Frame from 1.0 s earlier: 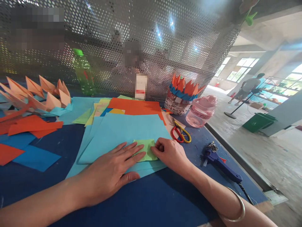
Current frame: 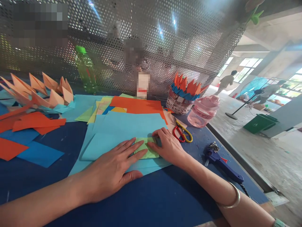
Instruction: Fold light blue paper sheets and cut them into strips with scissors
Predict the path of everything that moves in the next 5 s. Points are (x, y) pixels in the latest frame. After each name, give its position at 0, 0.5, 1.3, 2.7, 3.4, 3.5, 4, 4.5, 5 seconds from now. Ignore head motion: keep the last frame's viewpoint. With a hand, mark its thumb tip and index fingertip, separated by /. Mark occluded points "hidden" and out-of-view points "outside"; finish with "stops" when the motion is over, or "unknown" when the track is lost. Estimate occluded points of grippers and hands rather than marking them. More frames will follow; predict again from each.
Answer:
left hand: (138, 174)/(148, 151) (138, 174)/(148, 150) (138, 174)/(149, 150) (138, 174)/(150, 153) (138, 180)/(150, 155) (138, 181)/(149, 156) (139, 183)/(151, 158) (139, 184)/(151, 161) (139, 184)/(151, 160)
right hand: (149, 142)/(152, 137) (149, 140)/(159, 145) (150, 139)/(160, 145) (150, 141)/(160, 146) (152, 143)/(159, 146) (151, 143)/(159, 147) (151, 144)/(156, 148) (151, 144)/(156, 147) (149, 145)/(152, 138)

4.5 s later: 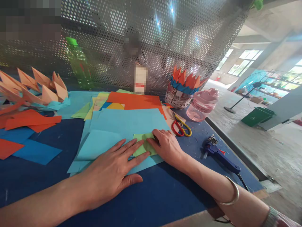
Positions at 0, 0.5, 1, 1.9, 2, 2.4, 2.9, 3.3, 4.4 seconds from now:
small light green paper square: (145, 144) (145, 144) (142, 146) (138, 145) (138, 146) (139, 146) (138, 147) (138, 147) hidden
light blue paper sheet: (117, 142) (117, 142) (117, 143) (118, 146) (118, 146) (121, 149) (118, 149) (118, 145) (118, 146)
left hand: (138, 178)/(150, 155) (139, 178)/(150, 155) (140, 177)/(150, 154) (138, 188)/(143, 149) (133, 188)/(140, 149) (120, 190)/(126, 151) (93, 195)/(93, 156) (130, 196)/(130, 155) (110, 145)/(106, 139)
right hand: (150, 139)/(155, 142) (148, 140)/(150, 133) (137, 157)/(138, 129) (130, 181)/(136, 139) (131, 181)/(134, 140) (132, 182)/(127, 146) unknown

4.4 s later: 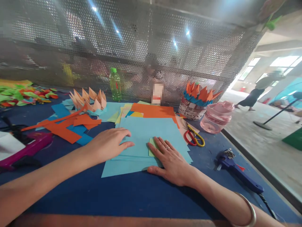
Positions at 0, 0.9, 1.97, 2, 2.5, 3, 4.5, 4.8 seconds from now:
small light green paper square: hidden (171, 139) (135, 146) (135, 146) (132, 148) (132, 148) (167, 129) (167, 129)
light blue paper sheet: (139, 144) (143, 145) (144, 147) (144, 147) (142, 149) (142, 149) (144, 150) (144, 146)
left hand: (134, 142)/(131, 138) (133, 142)/(133, 136) (125, 122)/(136, 133) (125, 122)/(136, 133) (128, 145)/(137, 133) (127, 146)/(138, 134) (128, 148)/(127, 151) (129, 145)/(123, 151)

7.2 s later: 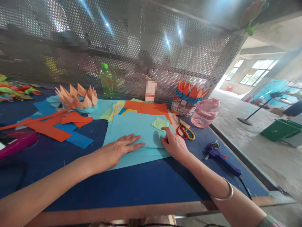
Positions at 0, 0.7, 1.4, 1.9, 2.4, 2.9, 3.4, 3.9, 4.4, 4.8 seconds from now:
small light green paper square: (160, 124) (160, 124) (160, 124) (160, 124) (160, 124) (160, 123) (163, 121) (160, 136) (160, 143) (161, 139)
left hand: (113, 150)/(144, 145) (116, 149)/(145, 147) (107, 153)/(138, 147) (86, 161)/(117, 146) unknown
right hand: (164, 138)/(162, 130) (163, 138)/(158, 130) (161, 143)/(158, 137) (163, 144)/(159, 137) (169, 141)/(161, 133) (159, 128)/(165, 123) (165, 123)/(165, 119) (164, 133)/(167, 136) (163, 137)/(168, 136) (164, 134)/(170, 133)

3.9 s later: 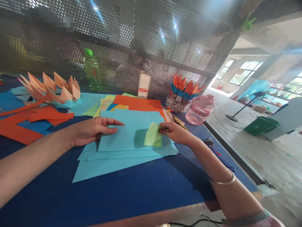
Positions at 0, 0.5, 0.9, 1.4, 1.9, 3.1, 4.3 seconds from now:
small light green paper square: (154, 136) (153, 143) (154, 139) (155, 139) (156, 138) (145, 141) (122, 144)
left hand: (120, 130)/(124, 125) (120, 129)/(124, 124) (120, 128)/(123, 124) (120, 129)/(124, 124) (121, 129)/(125, 124) (109, 139)/(119, 129) (110, 142)/(123, 132)
right hand: (158, 131)/(161, 135) (157, 136)/(163, 135) (158, 133)/(165, 131) (159, 132)/(164, 130) (159, 132)/(165, 129) (152, 134)/(158, 134) (135, 134)/(140, 135)

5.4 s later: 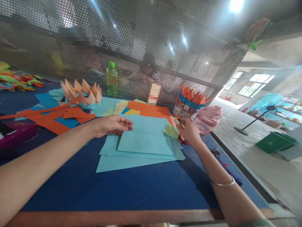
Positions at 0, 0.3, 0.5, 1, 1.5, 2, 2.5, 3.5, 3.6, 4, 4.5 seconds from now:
light blue paper sheet: (147, 135) (146, 135) (147, 135) (142, 134) (143, 121) (147, 120) (147, 117) (146, 125) (144, 128) (144, 134) (146, 135)
left hand: (130, 131)/(133, 125) (126, 118)/(125, 116) (128, 120)/(126, 117) (132, 135)/(129, 132) (133, 120)/(130, 118) (133, 126)/(133, 122) (134, 123)/(133, 121) (133, 124)/(131, 120) (133, 121)/(130, 112) (148, 155)/(159, 144) (149, 157)/(160, 146)
right hand: (177, 125)/(178, 123) (165, 135)/(171, 143) (163, 136)/(169, 143) (162, 135)/(165, 136) (164, 128)/(169, 119) (168, 125)/(173, 118) (164, 127)/(166, 123) (162, 134)/(164, 124) (161, 137)/(163, 125) (158, 137)/(159, 129) (158, 146)/(157, 134)

